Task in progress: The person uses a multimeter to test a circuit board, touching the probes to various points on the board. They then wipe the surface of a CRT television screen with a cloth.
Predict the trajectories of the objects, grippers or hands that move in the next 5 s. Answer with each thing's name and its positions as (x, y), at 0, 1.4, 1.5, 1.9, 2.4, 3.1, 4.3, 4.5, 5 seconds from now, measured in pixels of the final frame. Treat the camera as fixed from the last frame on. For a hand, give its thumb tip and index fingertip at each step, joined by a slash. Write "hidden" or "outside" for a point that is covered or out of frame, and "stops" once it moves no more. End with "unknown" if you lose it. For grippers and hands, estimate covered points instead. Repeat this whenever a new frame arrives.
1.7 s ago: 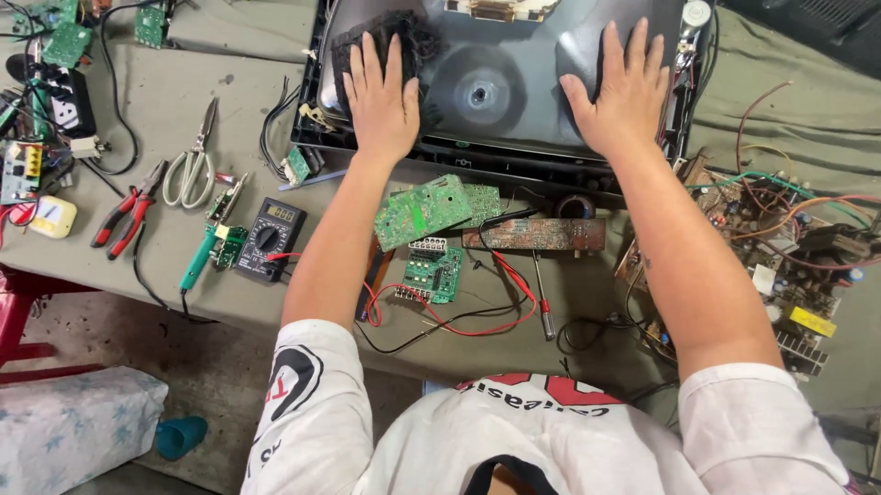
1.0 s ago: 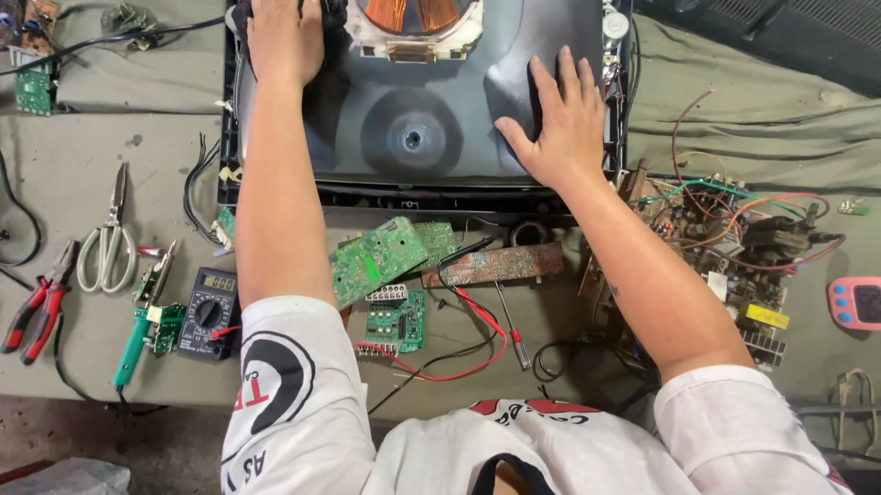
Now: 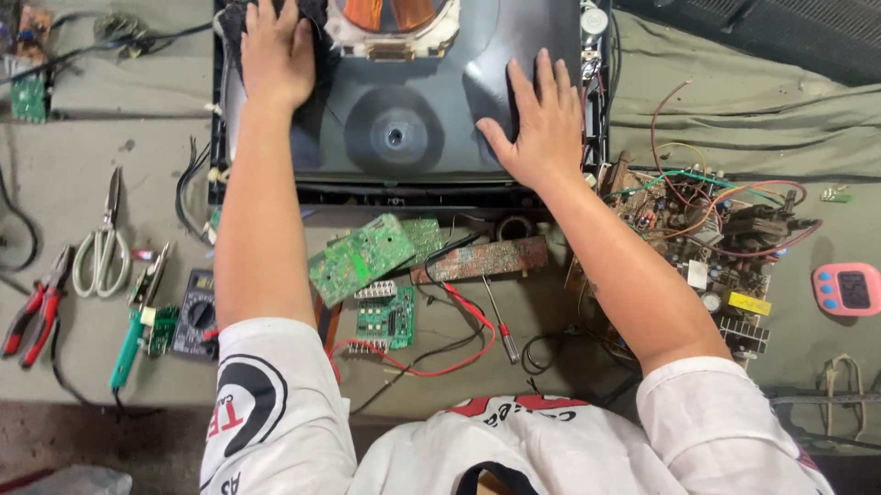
black cloth: (279, 39) (279, 22) (275, 10) (272, 31) (290, 79) (267, 34) (275, 35) (269, 36) (306, 102)
left hand: (302, 24)/outside (300, 14)/outside (298, 3)/outside (298, 24)/outside (328, 87)/(304, 48) (286, 18)/outside (291, 23)/outside (296, 33)/outside (343, 120)/(320, 78)

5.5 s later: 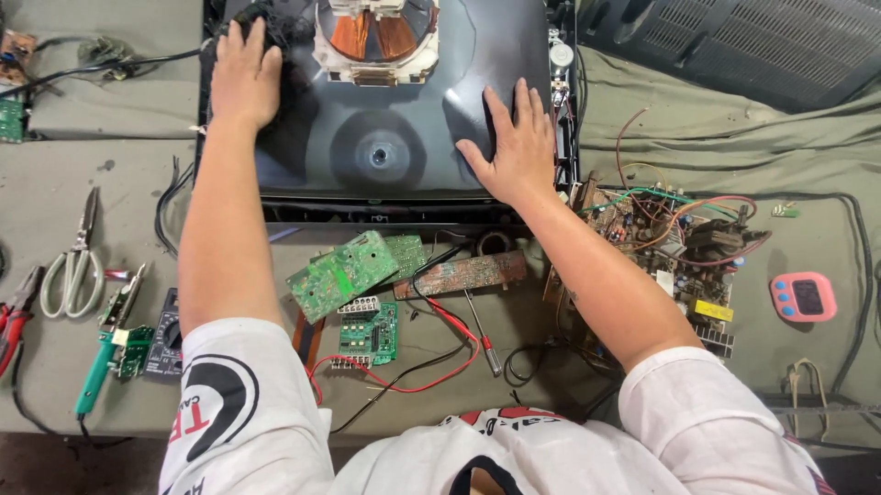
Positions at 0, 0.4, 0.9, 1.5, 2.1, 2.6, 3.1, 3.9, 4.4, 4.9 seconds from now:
black cloth: (255, 52) (273, 105) (284, 98) (271, 68) (339, 124) (291, 103) (288, 91) (286, 86) (326, 119) (278, 96)
left hand: (274, 49)/(260, 19) (303, 112)/(282, 74) (308, 95)/(297, 60) (290, 57)/(266, 31) (364, 118)/(333, 81) (323, 100)/(301, 67) (301, 69)/(277, 46) (298, 67)/(297, 68) (351, 117)/(319, 84) (294, 75)/(269, 51)
right hand: (463, 139)/(489, 89) (461, 140)/(489, 88) (464, 140)/(491, 89) (462, 140)/(489, 89) (463, 140)/(490, 90) (462, 139)/(493, 88) (462, 141)/(489, 89) (467, 148)/(503, 102) unknown

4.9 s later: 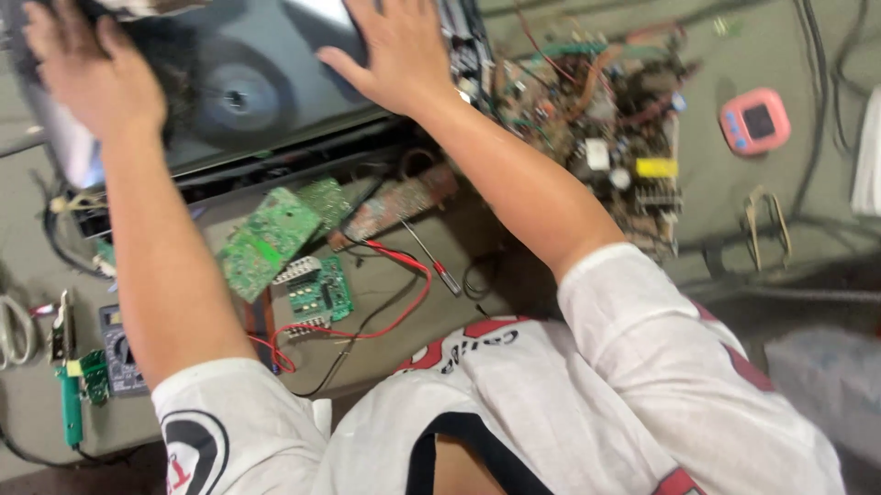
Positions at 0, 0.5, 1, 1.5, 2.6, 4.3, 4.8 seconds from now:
black cloth: (103, 58) (138, 84) (285, 58) (375, 68) outside hidden hidden
left hand: (106, 23)/(62, 1) (178, 65)/(105, 37) (352, 84)/(322, 32) (200, 116)/(146, 83) (184, 86)/(114, 53) unknown

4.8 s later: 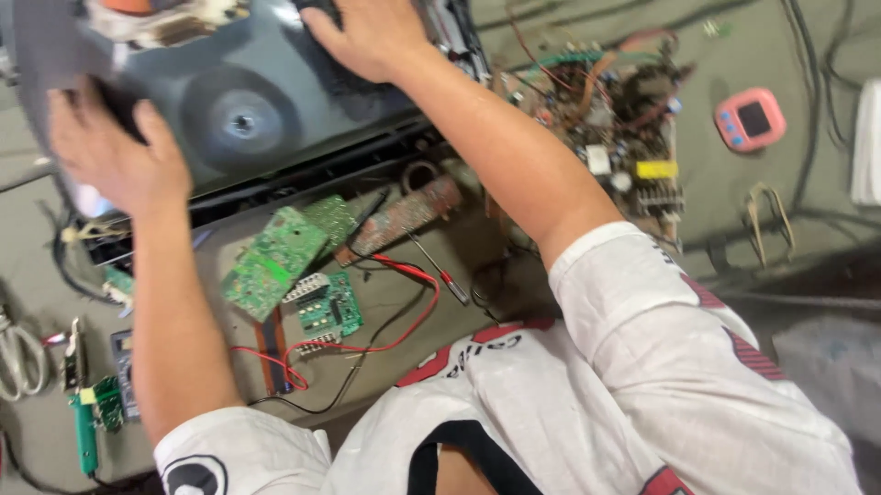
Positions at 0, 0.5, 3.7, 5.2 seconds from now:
black cloth: hidden (363, 4) (366, 26) (339, 5)
left hand: (144, 104)/(85, 81) (144, 114)/(83, 90) (137, 124)/(71, 98) (137, 121)/(76, 96)

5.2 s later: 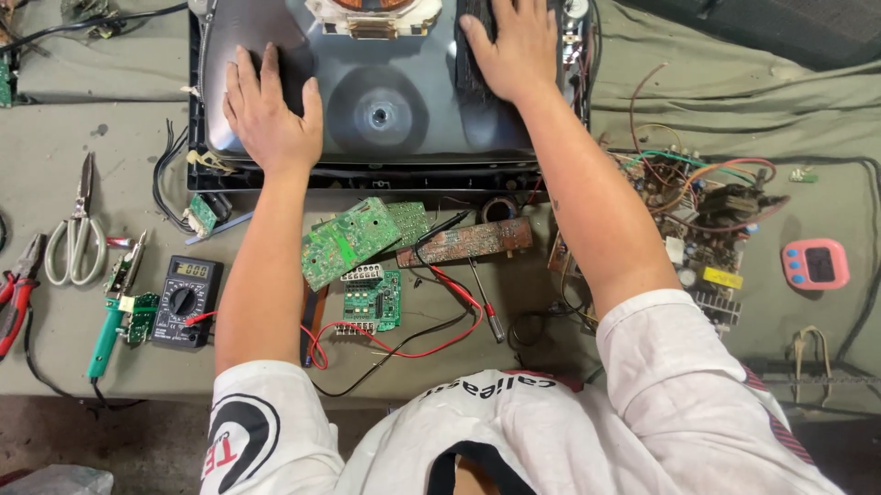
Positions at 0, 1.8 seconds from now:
black cloth: (498, 48) (525, 61)
right hand: (468, 21)/outside (499, 37)/outside

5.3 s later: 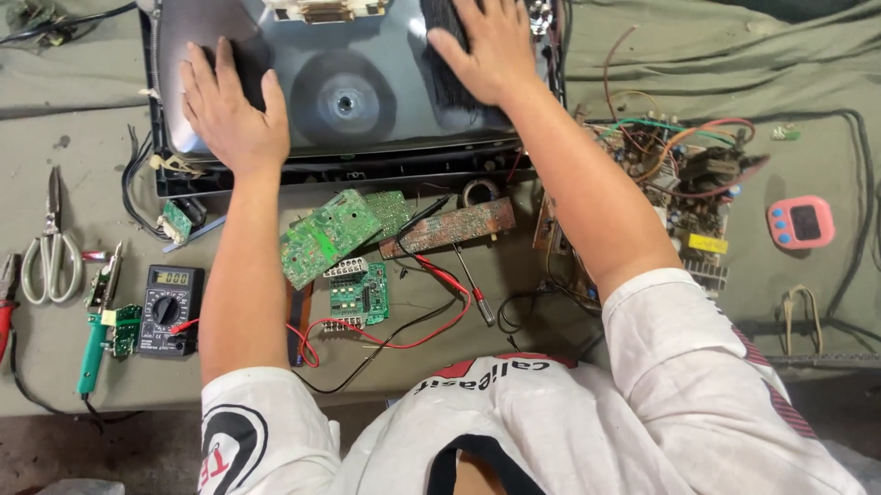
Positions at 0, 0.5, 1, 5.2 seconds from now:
left hand: (267, 74)/(223, 41) (268, 86)/(221, 51) (269, 84)/(224, 52) (263, 104)/(218, 67)

